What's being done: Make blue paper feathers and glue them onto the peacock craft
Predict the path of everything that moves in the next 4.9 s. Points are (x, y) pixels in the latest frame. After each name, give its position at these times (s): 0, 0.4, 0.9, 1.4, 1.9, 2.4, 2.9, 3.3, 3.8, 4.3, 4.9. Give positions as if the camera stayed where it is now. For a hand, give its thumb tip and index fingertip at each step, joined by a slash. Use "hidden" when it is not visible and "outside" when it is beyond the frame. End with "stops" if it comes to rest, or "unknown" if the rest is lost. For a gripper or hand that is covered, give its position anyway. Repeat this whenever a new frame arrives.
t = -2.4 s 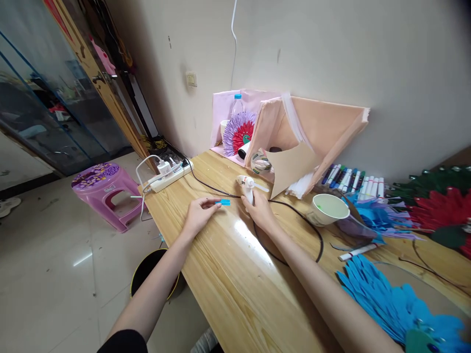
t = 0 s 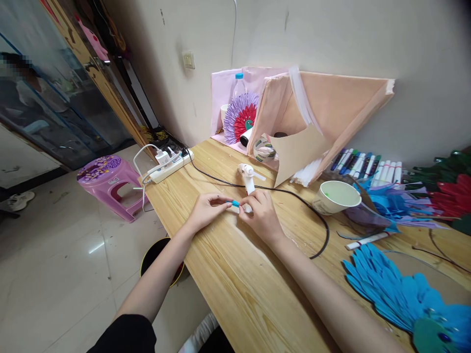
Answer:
white hot glue gun: (248, 176) (248, 176) (248, 176) (248, 176) (248, 176) (248, 176) (248, 178) (250, 179) (245, 197) stops
blue paper feather: (235, 204) (235, 201) (236, 202) (235, 200) (234, 202) (233, 199) (228, 196) (215, 192) stops
left hand: (233, 205)/(233, 201) (231, 202)/(231, 198) (232, 205)/(234, 200) (230, 199)/(231, 198) (230, 199)/(230, 199) (227, 196)/(229, 192) (224, 196)/(224, 194) (212, 191)/(212, 191) stops
right hand: (243, 206)/(240, 206) (243, 206)/(242, 203) (243, 204)/(242, 205) (242, 203)/(242, 202) (242, 205)/(239, 203) (245, 202)/(242, 203) (252, 187)/(254, 185) (243, 189)/(242, 196) (240, 208)/(238, 214) stops

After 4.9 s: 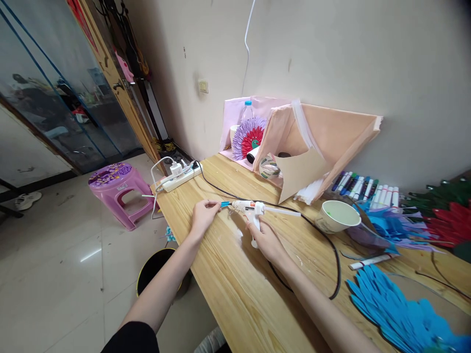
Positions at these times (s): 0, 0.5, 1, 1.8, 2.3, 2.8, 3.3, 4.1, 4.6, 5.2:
white hot glue gun: (253, 210) (254, 209) (255, 200) (256, 188) stops
blue paper feather: (224, 204) (224, 203) (224, 202) (466, 336) outside outside outside outside outside outside
left hand: (222, 204)/(221, 204) (222, 202)/(219, 202) (221, 204)/(216, 201) (463, 336)/(436, 321) outside outside outside outside outside outside

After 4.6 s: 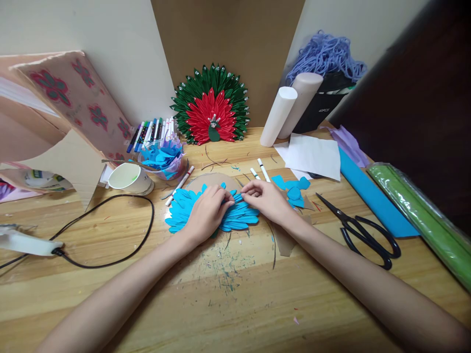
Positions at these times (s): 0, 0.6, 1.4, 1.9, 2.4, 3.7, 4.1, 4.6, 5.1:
blue paper feather: hidden hidden hidden hidden hidden hidden (282, 179) (273, 197) (271, 191)
left hand: (233, 201)/(232, 203) (220, 205)/(222, 202) (233, 232)/(237, 206) (232, 232)/(237, 206) (230, 231)/(235, 207) (228, 227)/(234, 205) (268, 215)/(271, 215) (264, 186)/(275, 205) (279, 199)/(270, 199)
right hand: (243, 196)/(242, 193) (240, 195)/(239, 195) (241, 199)/(238, 199) (240, 200)/(238, 202) (237, 200)/(238, 202) (274, 171)/(269, 173) (283, 182)/(283, 179) (285, 197)/(282, 194) (277, 198)/(278, 194)

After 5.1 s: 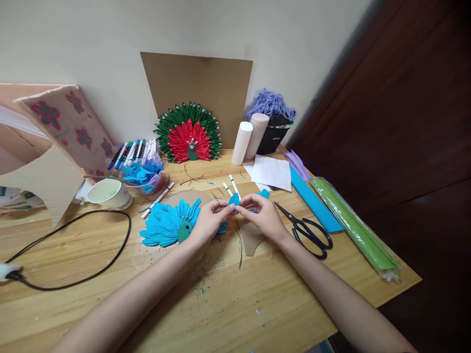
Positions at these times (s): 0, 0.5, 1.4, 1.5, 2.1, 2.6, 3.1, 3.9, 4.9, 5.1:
blue paper feather: (234, 200) (238, 212) (237, 213) (237, 214) (234, 206) (236, 206) (235, 210) stops
left hand: (239, 205)/(235, 207) (241, 210)/(241, 216) (237, 212)/(241, 213) (238, 213)/(241, 215) (239, 207)/(239, 216) (241, 211)/(239, 217) (237, 215)/(234, 219) (235, 212)/(235, 220) (239, 211)/(238, 214) (236, 212)/(234, 219)
right hand: (238, 206)/(240, 202) (241, 208)/(239, 208) (241, 212)/(240, 211) (241, 212)/(240, 213) (242, 214)/(238, 213) (240, 212)/(242, 211) (240, 215)/(244, 209) (243, 216)/(238, 212) (243, 210)/(242, 211) (241, 211)/(240, 210)

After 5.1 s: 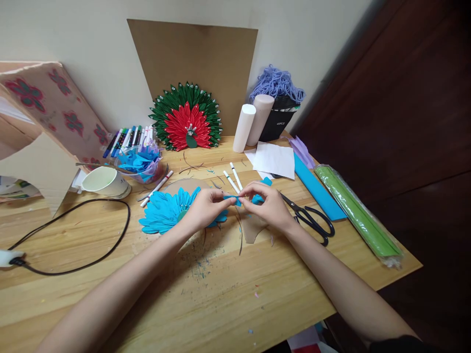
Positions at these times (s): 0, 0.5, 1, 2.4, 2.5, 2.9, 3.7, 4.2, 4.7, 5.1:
left hand: (236, 200)/(234, 207) (233, 200)/(236, 208) (234, 197)/(235, 205) (238, 196)/(240, 200) (239, 196)/(241, 199) (238, 198)/(238, 204) (232, 206)/(234, 213) (235, 204)/(242, 192) (236, 197)/(235, 197) (237, 200)/(236, 208)
right hand: (242, 199)/(240, 198) (242, 203)/(238, 204) (241, 202)/(237, 201) (243, 200)/(242, 197) (242, 198)/(242, 196) (240, 199)/(245, 196) (240, 203)/(250, 195) (243, 196)/(250, 196) (243, 198)/(240, 197) (243, 200)/(240, 200)

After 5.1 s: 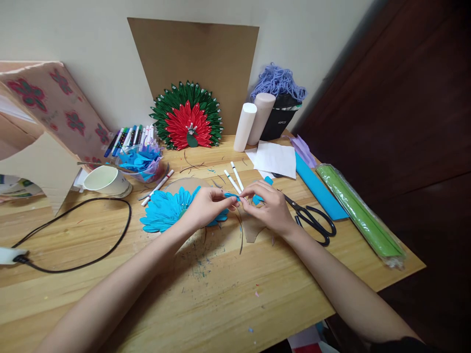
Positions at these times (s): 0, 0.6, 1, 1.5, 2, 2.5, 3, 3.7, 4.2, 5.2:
blue paper feather: (233, 197) (231, 198) (237, 199) (236, 194) (233, 200) (238, 198) (237, 202) (245, 188) (234, 195) (168, 225)
left hand: (238, 199)/(236, 207) (228, 191)/(235, 205) (236, 195)/(238, 204) (232, 187)/(235, 200) (235, 196)/(239, 202) (238, 200)/(238, 207) (234, 205)/(236, 208) (225, 195)/(224, 203) (232, 196)/(231, 205) (158, 227)/(164, 230)
right hand: (244, 199)/(240, 200) (242, 204)/(236, 205) (241, 200)/(238, 198) (243, 196)/(243, 196) (243, 202)/(236, 199) (240, 200)/(241, 197) (241, 202)/(244, 198) (251, 190)/(251, 187) (241, 198)/(239, 193) (170, 224)/(177, 227)

